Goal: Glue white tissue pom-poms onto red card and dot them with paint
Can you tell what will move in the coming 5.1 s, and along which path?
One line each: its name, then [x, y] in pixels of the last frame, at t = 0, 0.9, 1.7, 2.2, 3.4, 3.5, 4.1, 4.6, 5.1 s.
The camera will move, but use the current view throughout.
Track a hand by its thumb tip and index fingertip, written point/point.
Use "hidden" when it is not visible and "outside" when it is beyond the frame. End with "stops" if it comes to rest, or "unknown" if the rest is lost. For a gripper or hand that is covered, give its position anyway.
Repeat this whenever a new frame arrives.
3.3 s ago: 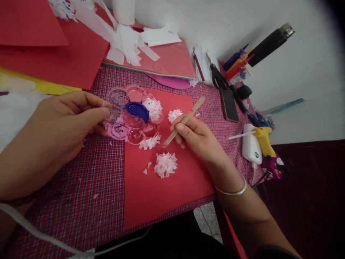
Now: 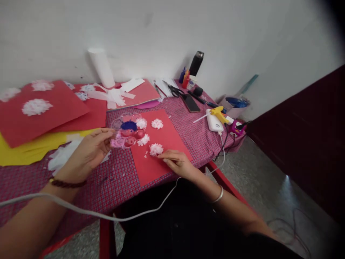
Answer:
clear flower-shaped paint palette: [128, 130] [120, 155] [122, 139] [130, 141] [120, 138] [120, 139] [120, 139] [164, 111] [172, 106]
wooden craft stick: [168, 158] [177, 154] [175, 148] [163, 137] [173, 137] [171, 138] [171, 138] [184, 138] [185, 140]
left hand: [115, 134]/[113, 132] [114, 166]/[106, 165] [113, 142]/[107, 141] [120, 143]/[116, 143] [110, 144]/[106, 143] [110, 144]/[106, 143] [108, 144]/[104, 144] [154, 105]/[153, 107] [167, 90]/[164, 87]
right hand: [164, 159]/[157, 158] [177, 157]/[170, 160] [174, 151]/[167, 152] [155, 139]/[150, 142] [165, 139]/[164, 145] [164, 140]/[162, 146] [163, 141]/[159, 145] [179, 137]/[173, 143] [179, 140]/[173, 142]

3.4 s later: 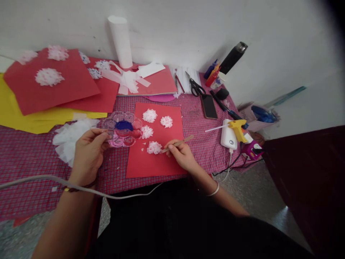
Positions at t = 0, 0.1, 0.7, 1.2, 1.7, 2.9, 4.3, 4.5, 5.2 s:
clear flower-shaped paint palette: [123, 129] [122, 130] [122, 129] [176, 110] [187, 105] stops
wooden craft stick: [177, 144] [175, 144] [175, 145] [189, 148] [189, 150] [193, 136] [184, 115] stops
left hand: [111, 134]/[107, 132] [110, 134]/[107, 132] [108, 134]/[105, 133] [167, 101]/[165, 102] [187, 86]/[184, 82] [158, 180]/[170, 178] [171, 184]/[184, 180] stops
right hand: [168, 144]/[165, 149] [166, 145]/[163, 150] [165, 146]/[160, 149] [183, 147]/[176, 150] [182, 149]/[175, 149] [191, 136]/[187, 134] [180, 113]/[175, 120] [178, 114]/[173, 122] [177, 115]/[174, 121]

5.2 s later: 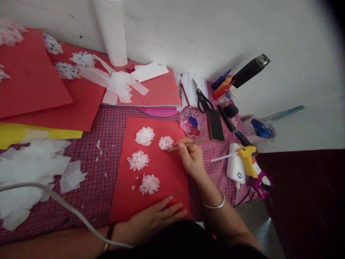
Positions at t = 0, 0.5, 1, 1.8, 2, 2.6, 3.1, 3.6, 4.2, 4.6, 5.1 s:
wooden craft stick: [187, 145] [169, 139] [160, 132] [163, 132] [164, 132] [155, 147] [159, 144] [170, 130] [174, 128] [172, 127] [169, 130]
left hand: [163, 225]/[181, 219] [165, 221]/[183, 218] [160, 214]/[179, 220] [164, 219]/[184, 220] [165, 221]/[183, 220] [161, 217]/[180, 220] [162, 218]/[182, 223] [164, 222]/[184, 222] [164, 221]/[183, 222] [165, 223]/[184, 222] [167, 224]/[185, 220]
right hand: [180, 143]/[175, 149] [159, 141]/[155, 141] [154, 132]/[150, 133] [153, 133]/[146, 132] [154, 132]/[147, 132] [144, 148]/[140, 153] [150, 142]/[146, 147] [160, 130]/[156, 133] [164, 127]/[160, 130] [163, 127]/[159, 130] [160, 129]/[156, 131]

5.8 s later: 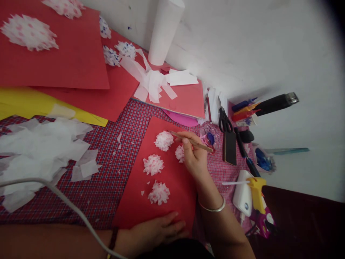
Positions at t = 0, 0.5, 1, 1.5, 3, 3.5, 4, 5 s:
wooden craft stick: [192, 142] [190, 141] [194, 140] [195, 141] [194, 145] [193, 144] [196, 142] [188, 169]
left hand: [161, 238]/[181, 242] [162, 237]/[179, 241] [158, 227]/[180, 242] [160, 230]/[179, 243] [162, 230]/[179, 243] [160, 215]/[163, 200] [157, 209]/[169, 214] [165, 242]/[184, 244]
right hand: [183, 139]/[176, 136] [182, 139]/[175, 135] [186, 137]/[179, 136] [187, 137]/[179, 137] [182, 143]/[177, 146] [181, 142]/[177, 145] [184, 139]/[179, 143] [178, 168]/[170, 173]

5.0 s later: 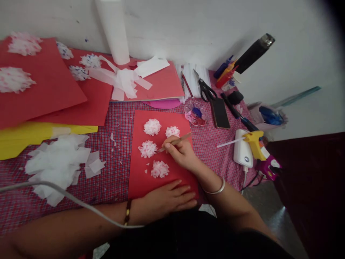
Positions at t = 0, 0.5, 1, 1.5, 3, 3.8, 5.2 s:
wooden craft stick: [175, 142] [174, 143] [168, 155] [175, 165] [166, 153] [167, 151] [177, 146]
left hand: [179, 206]/[195, 203] [179, 212]/[194, 203] [180, 212]/[194, 201] [181, 214]/[194, 203] [177, 213]/[193, 203] stops
right hand: [165, 144]/[162, 150] [167, 144]/[165, 149] [159, 161]/[162, 168] [161, 171]/[161, 174] [160, 165]/[161, 168] [161, 163]/[162, 167] [166, 159]/[168, 165]

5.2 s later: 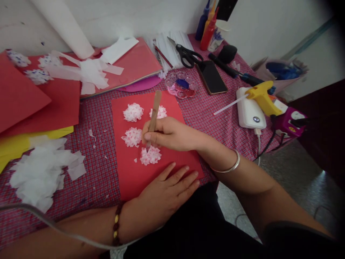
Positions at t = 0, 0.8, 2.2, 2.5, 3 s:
wooden craft stick: [153, 120] [143, 134] [153, 134] [155, 129] [153, 132]
right hand: [142, 138]/[148, 145] [141, 148]/[146, 153] [137, 131]/[149, 146] [138, 127]/[148, 143] [137, 129]/[146, 144]

